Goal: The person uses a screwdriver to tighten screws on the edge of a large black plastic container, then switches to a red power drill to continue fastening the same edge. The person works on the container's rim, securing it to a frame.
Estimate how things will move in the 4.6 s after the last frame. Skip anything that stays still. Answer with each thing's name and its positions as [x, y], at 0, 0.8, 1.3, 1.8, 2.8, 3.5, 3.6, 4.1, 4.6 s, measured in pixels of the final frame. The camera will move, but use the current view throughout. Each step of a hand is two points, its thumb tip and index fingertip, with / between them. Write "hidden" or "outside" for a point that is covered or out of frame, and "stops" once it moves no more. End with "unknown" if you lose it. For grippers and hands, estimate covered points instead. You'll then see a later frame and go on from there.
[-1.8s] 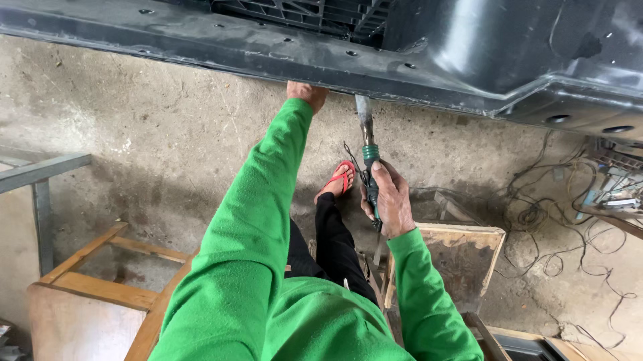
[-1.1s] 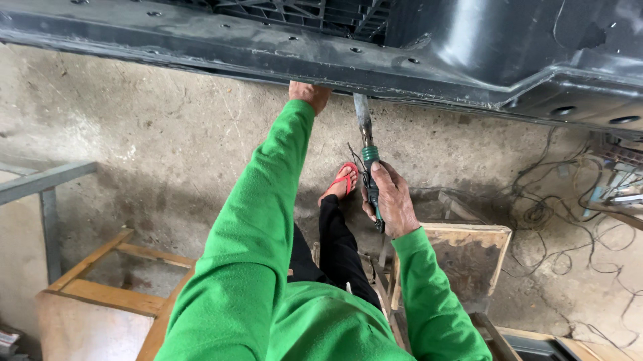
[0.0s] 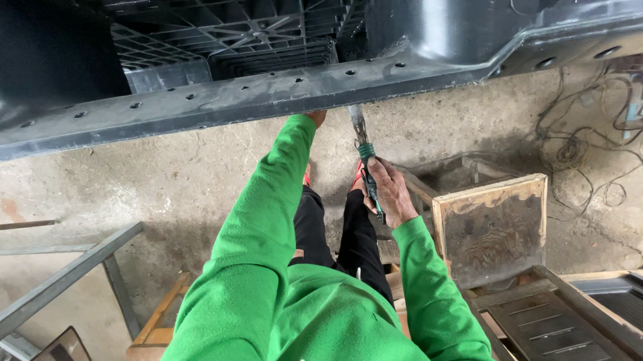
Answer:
green and black soldering iron with wrapped cord: [367, 161] [364, 162] [371, 165] [370, 165] [366, 166] [368, 161] [368, 159] [370, 154] [366, 148]
left hand: [330, 93]/[325, 84] [331, 89]/[322, 76] [323, 85]/[316, 75] [320, 77]/[315, 66] stops
right hand: [373, 159]/[363, 160] [371, 159]/[360, 169] [379, 165]/[367, 171] [377, 163]/[365, 169] [362, 172]/[361, 169] [376, 160]/[365, 169] [376, 157]/[356, 161] [382, 150]/[357, 156] [377, 146]/[355, 150]

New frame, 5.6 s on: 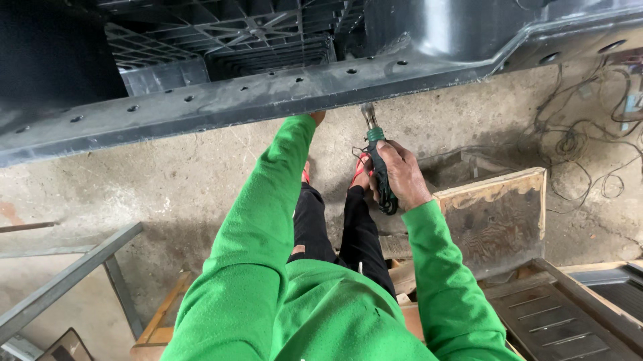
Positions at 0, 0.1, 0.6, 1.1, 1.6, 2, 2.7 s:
green and black soldering iron with wrapped cord: [377, 146] [377, 144] [370, 144] [357, 148] stops
left hand: [328, 87]/[318, 74] [326, 83]/[317, 71] [322, 81]/[315, 67] [323, 90]/[314, 73] [325, 95]/[317, 76] [326, 90]/[316, 72] [323, 103]/[315, 86]
right hand: [381, 141]/[370, 148] [382, 139]/[373, 145] [369, 152]/[370, 134] [353, 157]/[374, 134] [355, 154]/[371, 135] [354, 155]/[369, 136] [352, 156]/[368, 139]

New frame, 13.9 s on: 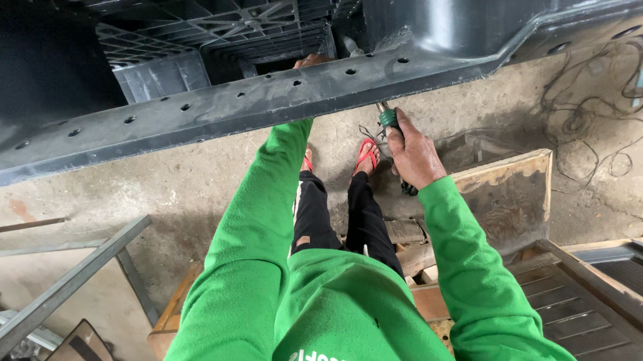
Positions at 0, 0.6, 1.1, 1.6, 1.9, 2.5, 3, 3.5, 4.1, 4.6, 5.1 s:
green and black soldering iron with wrapped cord: [390, 124] [387, 124] [373, 128] [370, 124] [371, 125] [389, 133] [398, 121] [397, 130] [399, 131] [400, 131] [401, 138]
right hand: [390, 131]/[397, 109] [385, 131]/[391, 110] [376, 140]/[386, 122] [369, 132]/[385, 110] [372, 132]/[385, 110] [390, 143]/[388, 125] [400, 130]/[399, 110] [397, 136]/[402, 112] [400, 139]/[407, 116] [401, 138]/[408, 115] [400, 147]/[405, 125]

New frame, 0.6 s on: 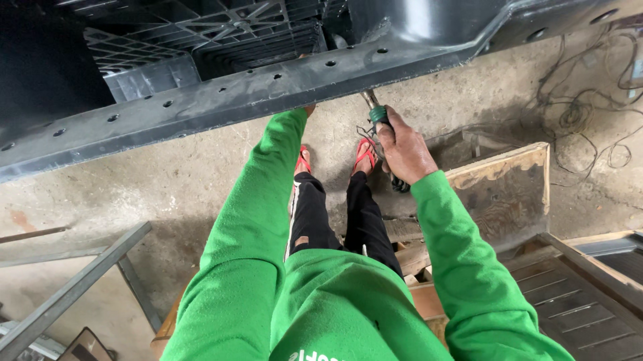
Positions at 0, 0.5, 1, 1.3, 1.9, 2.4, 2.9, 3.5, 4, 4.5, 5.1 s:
green and black soldering iron with wrapped cord: [381, 121] [367, 126] [364, 122] [365, 123] [383, 130] [392, 118] [391, 127] [393, 128] [394, 128] [395, 135] [397, 124]
right hand: [379, 128]/[385, 108] [370, 138]/[380, 120] [363, 130]/[378, 108] [366, 130]/[378, 107] [384, 140]/[381, 122] [394, 127]/[392, 107] [390, 132]/[395, 109] [394, 135]/[401, 113] [395, 135]/[402, 112] [394, 144]/[398, 121] [398, 132]/[392, 113]

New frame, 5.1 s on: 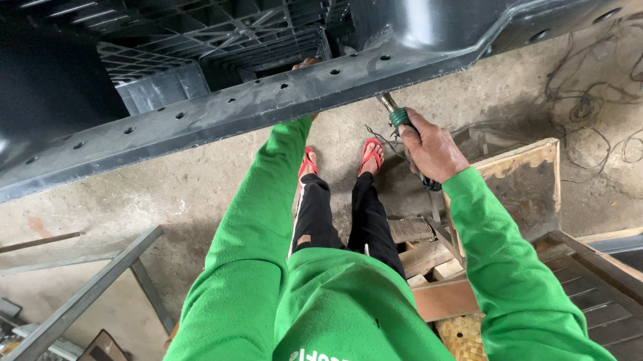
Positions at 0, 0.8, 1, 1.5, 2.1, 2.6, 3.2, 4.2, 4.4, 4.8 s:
green and black soldering iron with wrapped cord: [402, 123] [387, 125] [386, 123] [381, 130] [375, 139] [373, 137] [382, 133] [377, 125] [378, 133] [383, 128]
right hand: [403, 131]/[397, 113] [390, 133]/[398, 110] [388, 131]/[396, 108] [384, 139]/[383, 121] [376, 146]/[379, 128] [371, 139]/[382, 117] [381, 138]/[376, 124] [375, 130]/[382, 109] [379, 139]/[383, 120] [384, 135]/[381, 118]

